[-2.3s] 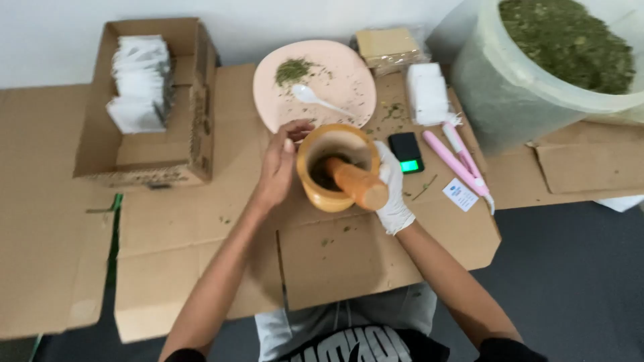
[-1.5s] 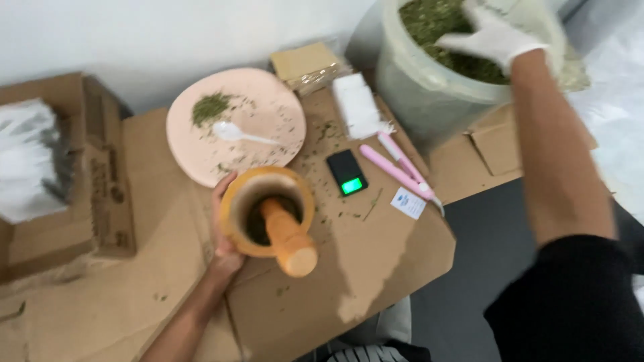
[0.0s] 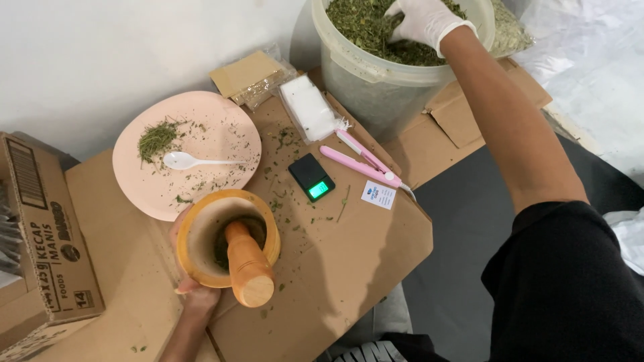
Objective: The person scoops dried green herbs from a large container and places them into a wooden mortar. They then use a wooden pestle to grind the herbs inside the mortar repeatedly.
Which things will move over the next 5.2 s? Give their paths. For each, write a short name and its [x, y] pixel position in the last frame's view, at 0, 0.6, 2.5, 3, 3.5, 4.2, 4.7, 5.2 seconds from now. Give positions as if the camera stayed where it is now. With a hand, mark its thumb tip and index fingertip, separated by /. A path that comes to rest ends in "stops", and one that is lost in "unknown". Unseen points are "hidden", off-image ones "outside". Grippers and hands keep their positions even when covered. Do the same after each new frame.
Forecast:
handful of dried green herbs: [394, 24] [395, 21] hidden outside [338, 12] [241, 206] [245, 208] [239, 216]
left hand: [180, 292]/[208, 233] [196, 303]/[164, 217] [253, 280]/[189, 242] [232, 298]/[189, 240] [193, 288]/[172, 236] [185, 292]/[169, 233] stops

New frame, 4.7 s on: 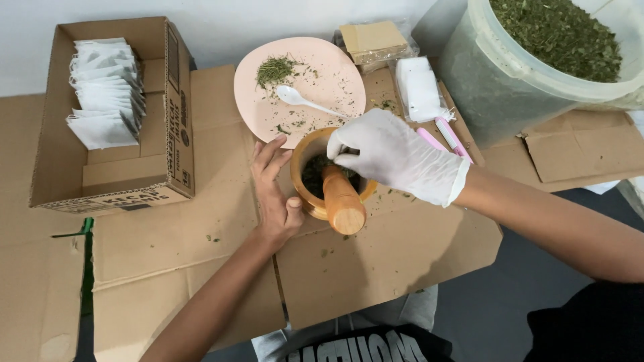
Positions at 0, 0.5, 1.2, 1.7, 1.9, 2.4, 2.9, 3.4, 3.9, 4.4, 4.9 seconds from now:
left hand: [295, 206]/[292, 154] [295, 205]/[293, 154] [294, 200]/[293, 156] [301, 197]/[300, 153] stops
right hand: [334, 152]/[322, 152] [333, 159]/[325, 155] [412, 58]/[397, 54] [547, 50]/[572, 46] [542, 67]/[553, 52] [532, 74]/[532, 52] [538, 71]/[535, 52] [542, 54]/[553, 32] [536, 71]/[531, 47] [542, 50]/[545, 32] [545, 48]/[547, 33]

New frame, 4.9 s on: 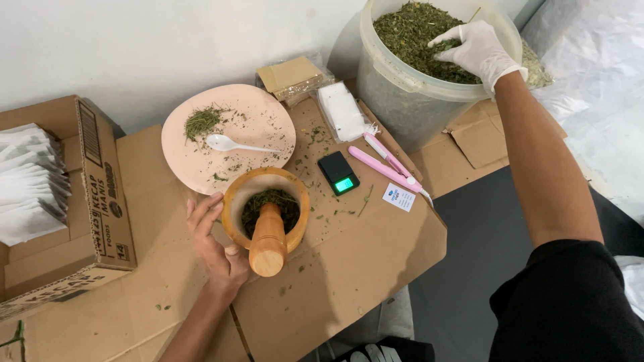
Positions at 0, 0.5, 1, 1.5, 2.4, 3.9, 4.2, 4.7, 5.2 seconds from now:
handful of dried green herbs: [447, 47] [450, 45] [450, 44] [450, 43] [359, 58] [276, 195] stops
left hand: [231, 246]/[221, 209] [231, 247]/[223, 210] [233, 245]/[224, 209] [232, 247]/[223, 210] [237, 257]/[231, 213] [230, 259]/[227, 208] [241, 259]/[232, 215] [243, 246]/[233, 209] [241, 242]/[230, 206]
right hand: [433, 58]/[431, 46] [436, 52]/[433, 42] [436, 54]/[434, 42] [435, 52]/[433, 41] [353, 66]/[339, 55] [275, 138]/[264, 126] [406, 28]/[401, 30] [417, 71]/[424, 56] [436, 74]/[427, 48]

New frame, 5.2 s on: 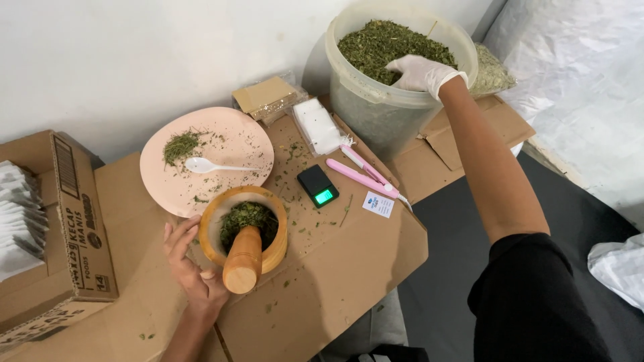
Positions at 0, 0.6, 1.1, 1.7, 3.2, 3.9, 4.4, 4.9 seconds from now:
handful of dried green herbs: hidden hidden hidden [404, 61] [408, 49] [401, 35] [264, 139] [230, 217]
right hand: [396, 89]/[386, 65] [389, 78]/[385, 49] [393, 85]/[389, 64] [393, 79]/[391, 61] [394, 60]/[398, 47] [393, 31]/[400, 23] [263, 151]/[253, 132] [226, 226]/[214, 211]

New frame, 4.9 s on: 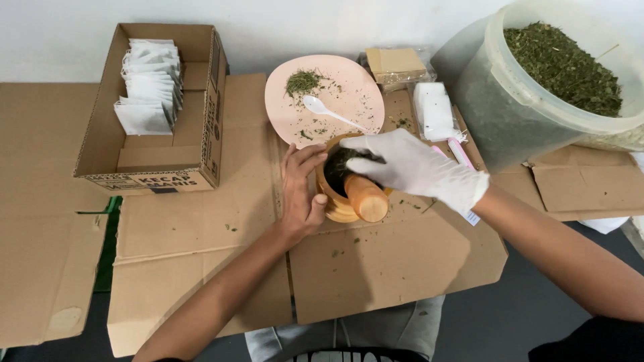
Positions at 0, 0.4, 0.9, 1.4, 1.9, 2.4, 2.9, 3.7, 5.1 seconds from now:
wooden mortar: [354, 178] [355, 177] [355, 178] [362, 182] [360, 185] [355, 182] [358, 185] [342, 173] [342, 172]
wooden pestle: [365, 197] [365, 197] [360, 191] [421, 135] [384, 148] [375, 158] [377, 155] [353, 144] [359, 143]
left hand: [320, 201]/[326, 155] [338, 215]/[327, 144] [362, 223]/[330, 133] [360, 228]/[339, 142] [361, 225]/[342, 141] [354, 225]/[338, 139] [354, 227]/[339, 142] [343, 212]/[320, 132] [342, 211]/[321, 131]
right hand: [346, 165]/[335, 149] [378, 160]/[357, 143] [333, 219]/[332, 187] [381, 134]/[397, 119] [356, 160]/[373, 154] [348, 179]/[359, 162] [350, 177]/[360, 162] [323, 162]/[335, 150] [333, 135]/[338, 139]

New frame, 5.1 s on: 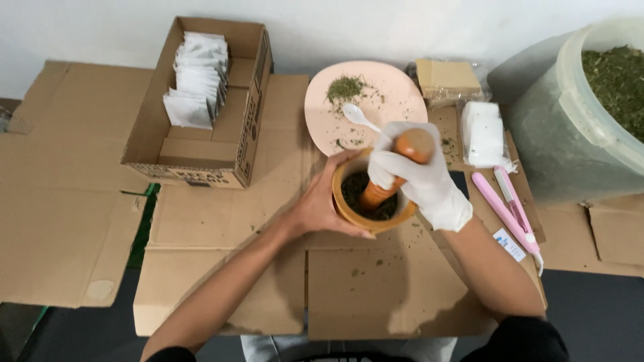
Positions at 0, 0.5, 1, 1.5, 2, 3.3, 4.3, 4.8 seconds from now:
wooden pestle: [397, 169] [410, 169] [399, 172] [399, 174] [401, 170] [398, 189] [407, 173] [414, 207]
right hand: [371, 159]/[376, 163] [397, 146]/[401, 161] [373, 156]/[384, 171] [363, 162]/[375, 175] [368, 164]/[381, 175] [365, 189]/[366, 192] [380, 166]/[386, 172] [384, 239]/[393, 231]

